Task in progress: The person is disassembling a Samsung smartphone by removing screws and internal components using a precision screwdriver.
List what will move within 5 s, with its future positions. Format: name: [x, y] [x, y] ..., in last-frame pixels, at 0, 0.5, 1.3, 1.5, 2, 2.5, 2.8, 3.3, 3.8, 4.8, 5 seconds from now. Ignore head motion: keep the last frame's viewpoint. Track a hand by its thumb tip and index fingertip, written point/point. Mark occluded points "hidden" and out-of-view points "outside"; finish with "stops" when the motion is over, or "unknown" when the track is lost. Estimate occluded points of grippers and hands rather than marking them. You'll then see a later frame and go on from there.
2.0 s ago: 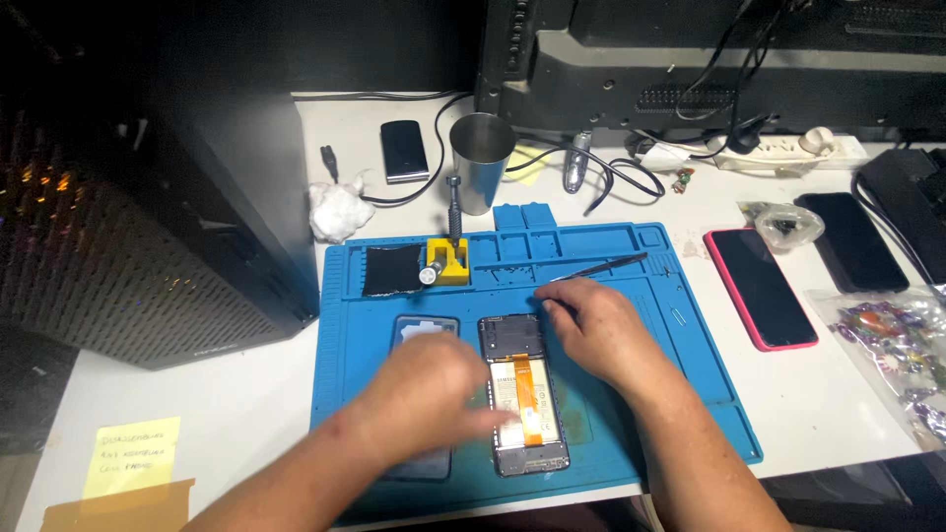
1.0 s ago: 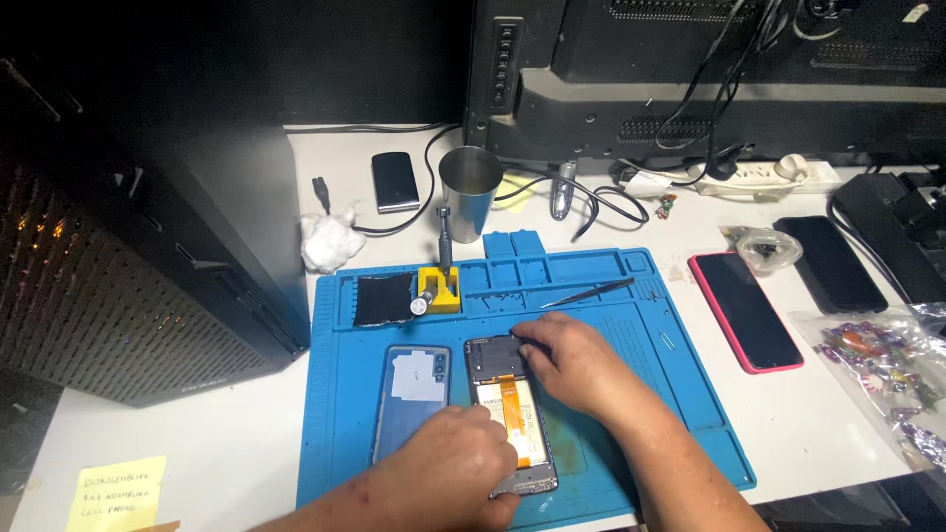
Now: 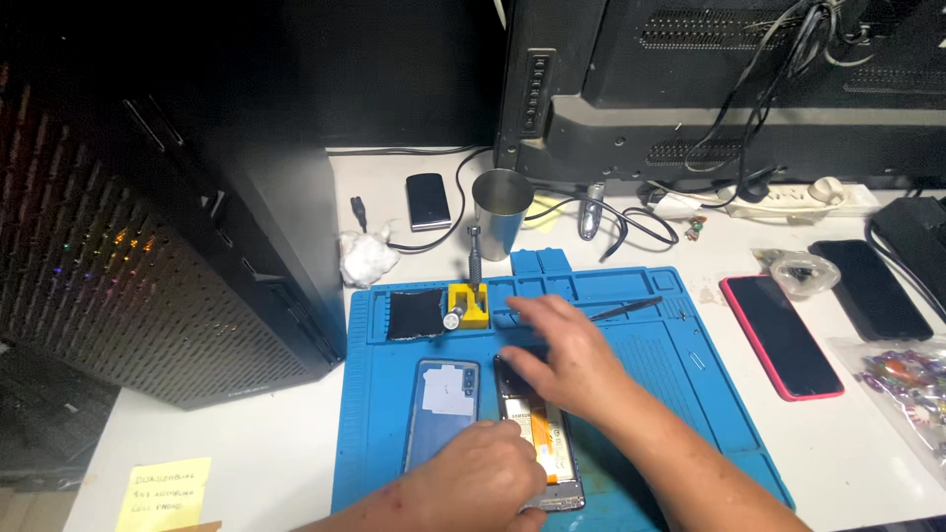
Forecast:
silver precision screwdriver: [454, 316] [452, 319] [598, 289] [604, 303] [580, 317] [579, 316] [579, 316] [574, 321] stops
left hand: [547, 519]/[526, 491] [543, 521]/[519, 489] [537, 481]/[517, 462] [496, 444]/[474, 441] [507, 475]/[491, 442] [509, 475]/[509, 437] [511, 474]/[506, 434] [513, 475]/[505, 437] [556, 332]/[569, 313] [568, 328]/[566, 319] [576, 332]/[565, 320]
right hand: [505, 352]/[506, 299] [459, 323]/[454, 307] [590, 295]/[580, 290] [591, 317]/[586, 306] [571, 332]/[563, 322] [570, 332]/[564, 326] [569, 333]/[563, 323] [560, 341]/[556, 329] [551, 335]/[549, 333] [555, 353]/[556, 337] [544, 347]/[558, 332]

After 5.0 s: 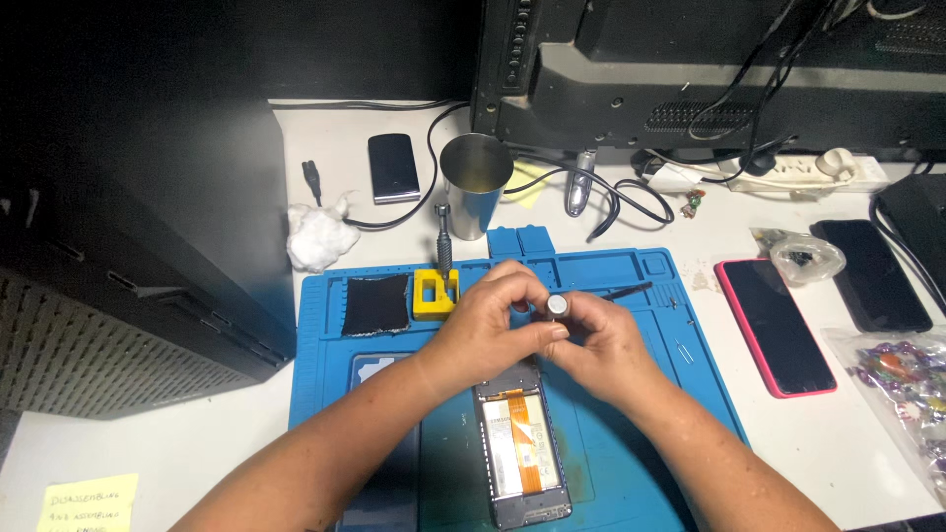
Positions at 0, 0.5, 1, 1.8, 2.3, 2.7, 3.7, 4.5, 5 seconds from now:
silver precision screwdriver: [554, 310] [548, 309] [564, 309] [423, 237] [407, 238] [409, 243] [414, 254] stops
black precision screwdriver: [443, 245] [443, 245] [443, 245] [443, 245] [443, 245] [447, 229] [560, 309] stops
left hand: [561, 328]/[550, 314] [560, 325]/[540, 317] [557, 319]/[560, 313] [429, 253]/[428, 236] [435, 243]/[426, 204] [452, 240]/[441, 230] [554, 321]/[560, 307] [545, 313]/[557, 293] [562, 311]/[560, 314]
right hand: [526, 340]/[541, 322] [534, 340]/[547, 324] [541, 338]/[542, 333] [539, 335]/[543, 289] [536, 336]/[538, 292] [532, 341]/[534, 297] [538, 345]/[541, 330] [548, 337]/[551, 327] [536, 342]/[546, 323]

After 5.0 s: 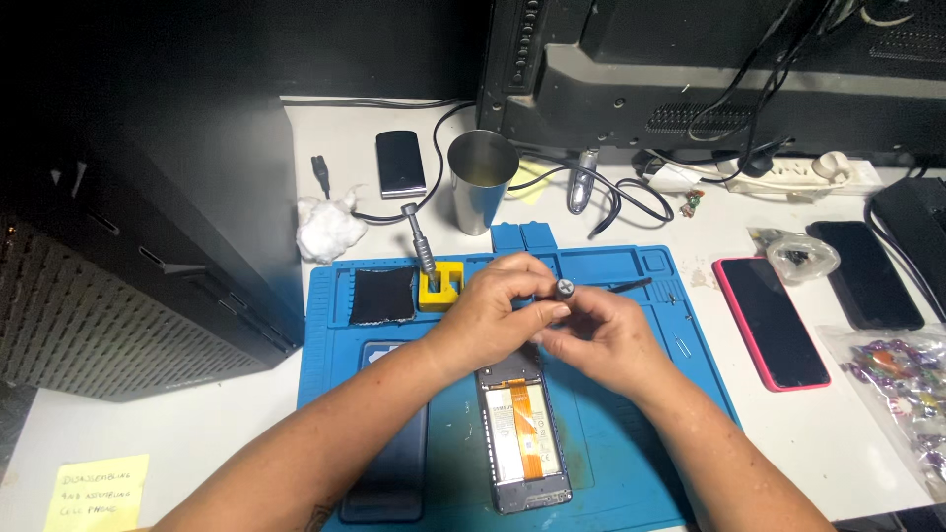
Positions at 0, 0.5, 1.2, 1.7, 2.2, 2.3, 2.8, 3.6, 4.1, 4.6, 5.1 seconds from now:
black precision screwdriver: [559, 297] [570, 304] [559, 300] [557, 304] [558, 299] [564, 300] [556, 298] [586, 287] [585, 290] [567, 296] [471, 253]
left hand: [564, 303]/[562, 305] [558, 313]/[575, 300] [558, 317]/[561, 307] [559, 317]/[565, 308] [564, 320]/[552, 299] [557, 316]/[567, 291] [568, 323]/[565, 292] [512, 271]/[521, 254] [441, 232]/[429, 195] [433, 225]/[403, 175] [424, 226]/[423, 199]
right hand: [538, 334]/[548, 316] [549, 330]/[546, 326] [544, 329]/[542, 326] [541, 329]/[543, 331] [539, 330]/[554, 325] [552, 324]/[562, 327] [540, 327]/[549, 329] [569, 313]/[568, 278] [561, 301]/[558, 279] [548, 304]/[543, 282] [476, 265]/[471, 254]

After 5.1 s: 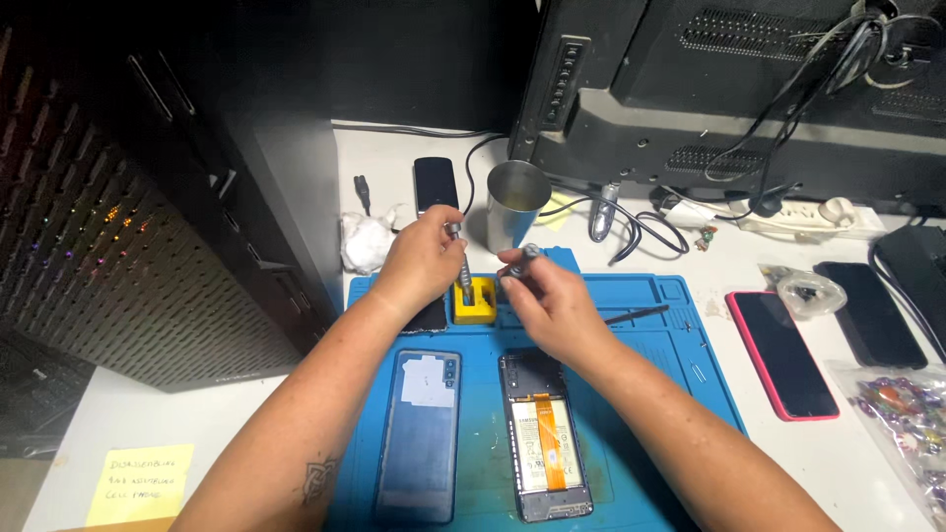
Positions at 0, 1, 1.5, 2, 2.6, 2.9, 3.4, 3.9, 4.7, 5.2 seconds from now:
silver precision screwdriver: [461, 262] [528, 269] [573, 311] [588, 314] [589, 318] [593, 321] [598, 323] [587, 319] stops
black precision screwdriver: [516, 267] [490, 255] stops
left hand: [459, 244]/[458, 220] [523, 276]/[543, 249] [574, 319]/[588, 298] [569, 321]/[581, 299] [576, 330]/[586, 312] [586, 334]/[587, 323] [585, 334]/[590, 322] [591, 337]/[580, 320] [581, 333]/[591, 324] [584, 337]/[586, 326]
right hand: [507, 282]/[502, 271] [544, 308]/[527, 288] [564, 348]/[568, 328] [570, 343]/[583, 339] [567, 344]/[579, 339] [558, 354]/[574, 337] [565, 351]/[566, 346] [558, 343]/[567, 339] [565, 346]/[567, 341] [562, 347]/[559, 338]

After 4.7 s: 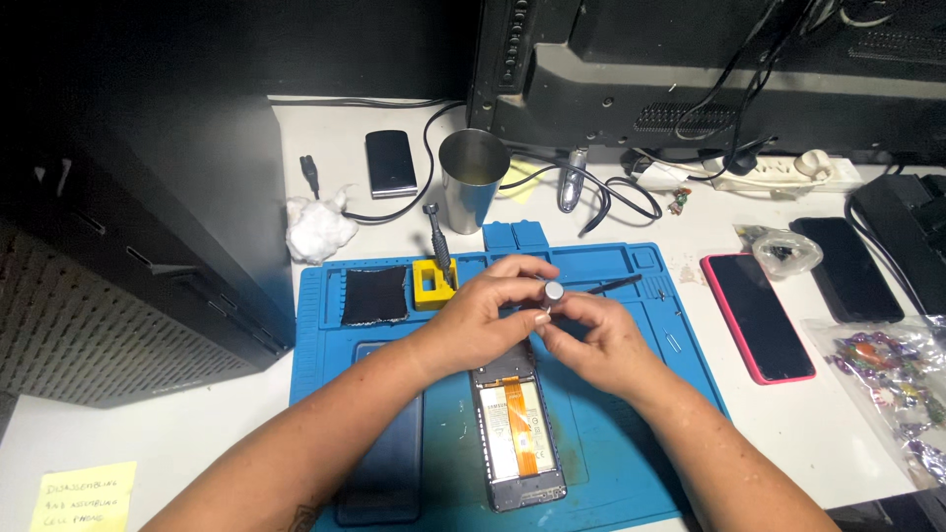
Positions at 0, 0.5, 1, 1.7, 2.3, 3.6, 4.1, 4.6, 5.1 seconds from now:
silver precision screwdriver: [548, 299] [543, 297] [536, 286] [511, 275] [517, 282] [512, 278] [512, 277] [527, 289] [527, 293]
left hand: [548, 314]/[559, 303] [551, 318]/[553, 306] [544, 305]/[545, 293] [517, 290]/[520, 274] [516, 301]/[518, 287] [512, 295]/[515, 283] [513, 294]/[518, 282] [533, 312]/[528, 291] [464, 321]/[479, 307]
right hand: [534, 328]/[536, 322] [531, 329]/[527, 319] [531, 325]/[528, 314] [531, 339]/[516, 301] [528, 345]/[525, 325] [525, 318]/[522, 314] [536, 323]/[527, 314] [505, 330]/[512, 306] [504, 316]/[505, 294]

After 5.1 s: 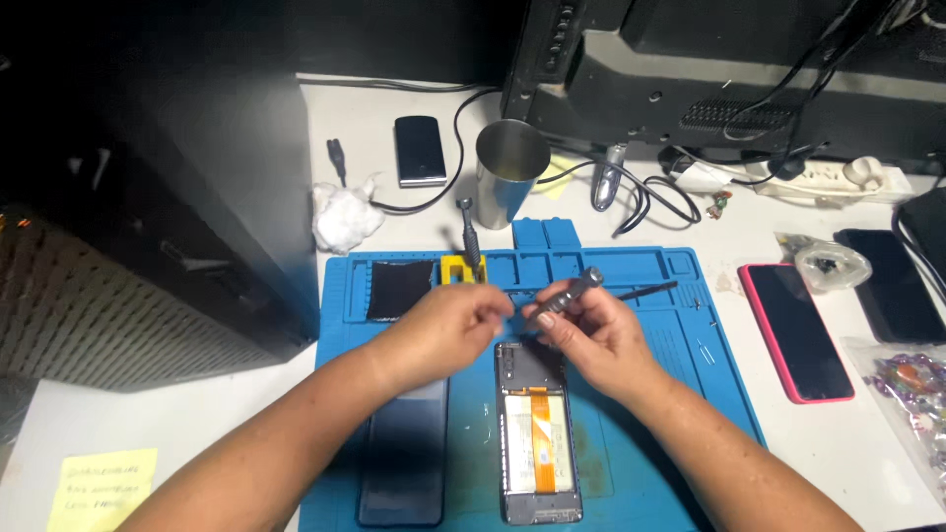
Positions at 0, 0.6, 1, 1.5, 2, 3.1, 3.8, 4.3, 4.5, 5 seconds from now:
silver precision screwdriver: [563, 299] [543, 323] [538, 325] [539, 325] [540, 312] [532, 319] [531, 310] [523, 305] [528, 312] [526, 314]
left hand: [494, 322]/[510, 309] [492, 348]/[495, 351] [493, 344]/[496, 349] [491, 343]/[495, 349] [530, 324]/[543, 316] [546, 339]/[517, 327] [538, 334]/[532, 312] [535, 324]/[531, 312] [526, 330]/[528, 318] [531, 333]/[523, 320]
right hand: [538, 321]/[539, 298] [523, 339]/[522, 317] [517, 339]/[517, 318] [517, 339]/[514, 321] [516, 340]/[518, 333] [509, 344]/[529, 334] [506, 337]/[514, 335] [512, 337]/[516, 334] [500, 352]/[515, 330] [503, 351]/[513, 328]

